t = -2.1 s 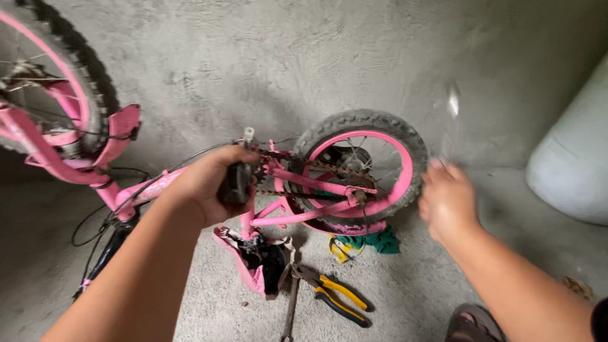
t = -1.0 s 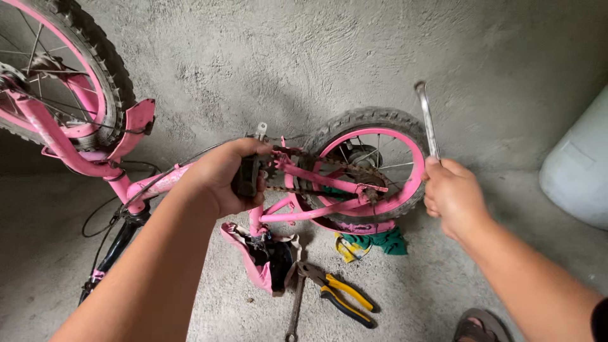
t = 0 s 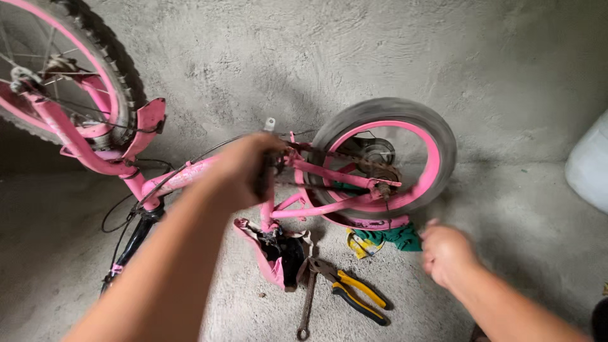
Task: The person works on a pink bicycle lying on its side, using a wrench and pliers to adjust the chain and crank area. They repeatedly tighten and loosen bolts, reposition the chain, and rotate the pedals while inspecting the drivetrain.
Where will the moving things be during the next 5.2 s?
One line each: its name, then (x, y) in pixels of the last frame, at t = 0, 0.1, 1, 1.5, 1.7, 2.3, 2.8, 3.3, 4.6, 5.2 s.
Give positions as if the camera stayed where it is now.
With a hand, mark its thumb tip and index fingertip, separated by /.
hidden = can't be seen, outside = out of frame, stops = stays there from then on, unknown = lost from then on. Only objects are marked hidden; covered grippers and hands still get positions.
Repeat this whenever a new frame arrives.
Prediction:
shiny silver wrench: (424, 120) (420, 119) (360, 210) (351, 197) (363, 197) (389, 188) (340, 199) (333, 178) (342, 172) (342, 183)
left hand: (287, 142)/(280, 154) (267, 143)/(264, 151) (317, 195)/(306, 208) (295, 146)/(291, 159) (306, 155)/(304, 169) (256, 203)/(244, 219) (267, 171)/(256, 154) (256, 134)/(250, 132) (235, 146)/(228, 146) (243, 142)/(242, 139)
right hand: (433, 211)/(429, 228) (436, 160)/(433, 178) (381, 237)/(390, 256) (369, 225)/(372, 246) (383, 227)/(384, 248) (398, 222)/(400, 239) (365, 228)/(366, 249) (356, 207)/(357, 228) (364, 203)/(366, 223) (368, 212)/(371, 233)

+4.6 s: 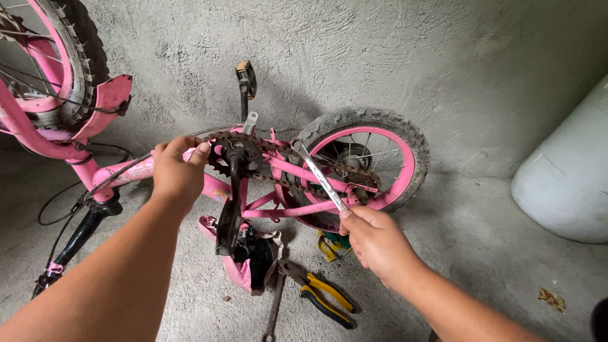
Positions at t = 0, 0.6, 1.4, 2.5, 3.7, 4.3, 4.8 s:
shiny silver wrench: (323, 181) (322, 192) (337, 202) (391, 189) (389, 206) (377, 199) (369, 194)
left hand: (207, 145)/(200, 145) (218, 142)/(216, 139) (205, 139)/(202, 137) (205, 140)/(192, 135) (226, 178)/(232, 184) (234, 196)/(232, 187) (203, 175)/(204, 174)
right hand: (344, 214)/(345, 235) (346, 223)/(349, 245) (358, 230)/(358, 250) (403, 214)/(400, 232) (404, 230)/(407, 252) (399, 229)/(405, 250) (391, 222)/(392, 241)

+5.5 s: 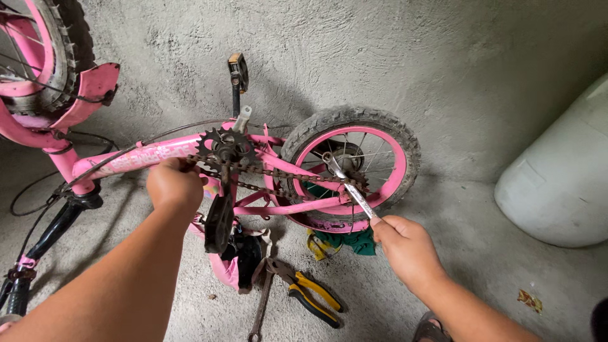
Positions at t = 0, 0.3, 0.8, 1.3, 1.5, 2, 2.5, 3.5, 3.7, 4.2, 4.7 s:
pink children's bicycle: (225, 157) (225, 156) (225, 158) (226, 156) (227, 155) (221, 157) (228, 146) (220, 157) (220, 157) (248, 145) (252, 138)
shiny silver wrench: (353, 191) (353, 190) (355, 187) (378, 195) (395, 192) (398, 166) (401, 160) hidden hidden (326, 178) (326, 178)
left hand: (193, 169)/(195, 166) (197, 168)/(199, 163) (198, 166)/(197, 164) (234, 187)/(232, 196) (240, 189)/(238, 200) (254, 197)/(246, 211) (247, 202)/(209, 191) (223, 308)/(213, 316) (235, 330)/(237, 328) (119, 130)/(94, 132) (256, 123)/(238, 126)
right hand: (375, 221)/(376, 241) (372, 219)/(375, 239) (376, 219)/(380, 239) (398, 213)/(402, 233) (407, 207)/(408, 225) (424, 171)/(440, 175) (425, 155)/(424, 156) (302, 163)/(299, 159) (280, 209)/(287, 188) (281, 210)/(284, 198) (271, 211)/(281, 208)

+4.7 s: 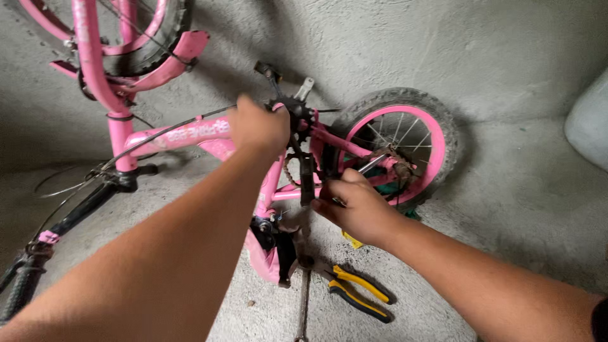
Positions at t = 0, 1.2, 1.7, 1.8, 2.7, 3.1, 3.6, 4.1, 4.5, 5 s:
pink children's bicycle: (280, 128) (251, 151) (250, 158) (249, 158) (253, 162) (256, 157) (262, 162) (261, 146) (251, 138) (253, 147)
shiny silver wrench: (373, 163) (359, 189) (380, 234) (393, 244) (441, 277) stops
left hand: (282, 110)/(263, 117) (254, 132)/(227, 130) (263, 139)/(239, 115) (260, 140)/(241, 123) (277, 277)/(267, 278) (276, 270)/(282, 277) (283, 283)/(286, 286) (281, 255)/(284, 252) (283, 245)/(282, 256) (261, 259)/(259, 269)
right hand: (315, 208)/(325, 202) (333, 273)/(341, 259) (416, 210)/(426, 195) (443, 175)/(456, 173) (452, 195)/(451, 196) (353, 191)/(347, 197) (359, 190)/(346, 198) (353, 165)/(339, 174) (339, 164)/(329, 166) (367, 214)/(362, 217)

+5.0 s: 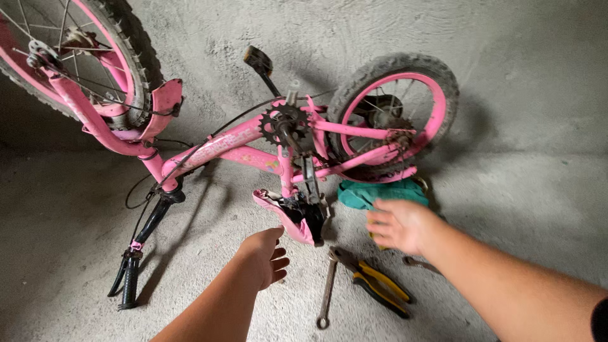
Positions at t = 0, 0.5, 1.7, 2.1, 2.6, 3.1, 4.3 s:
yellow and black pliers: (370, 276) (369, 277) (351, 252) (352, 234) (320, 209) (276, 211) (274, 184)
left hand: (280, 230)/(278, 242) (308, 269)/(300, 279) (344, 223)/(348, 239) (350, 209)/(356, 213) (308, 192)/(319, 206) (278, 182)/(302, 199) (289, 196)/(300, 197)
right hand: (379, 202)/(375, 207) (404, 306)/(405, 279) (351, 261)/(344, 256) (340, 233)/(333, 232) (356, 201)/(355, 209) (286, 208)/(280, 209) (292, 169)/(288, 178)

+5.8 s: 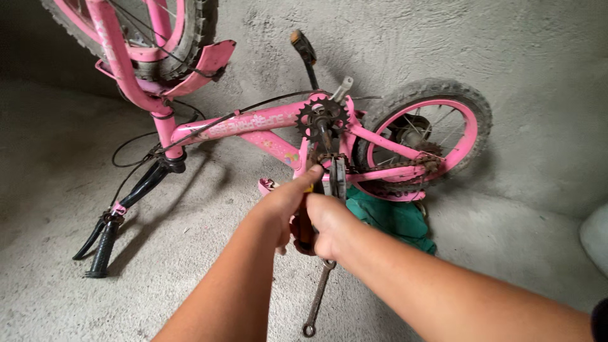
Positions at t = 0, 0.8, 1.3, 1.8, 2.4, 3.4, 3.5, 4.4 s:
yellow and black pliers: (310, 199) (314, 202) (316, 202) (296, 195) (283, 191) (306, 214) (313, 220) (362, 172)
left hand: (316, 168)/(311, 198) (324, 218)/(316, 213) (331, 221)/(322, 220) (304, 218)/(290, 208) (280, 206)/(274, 194) (324, 207)/(324, 214) (328, 206)/(334, 214) (389, 176)/(391, 193)
right hand: (293, 196)/(291, 204) (301, 225)/(299, 229) (306, 232)/(308, 234) (318, 249)/(325, 230) (366, 243)/(367, 236) (342, 213)/(329, 224) (344, 204)/(331, 218) (360, 211)/(357, 196)

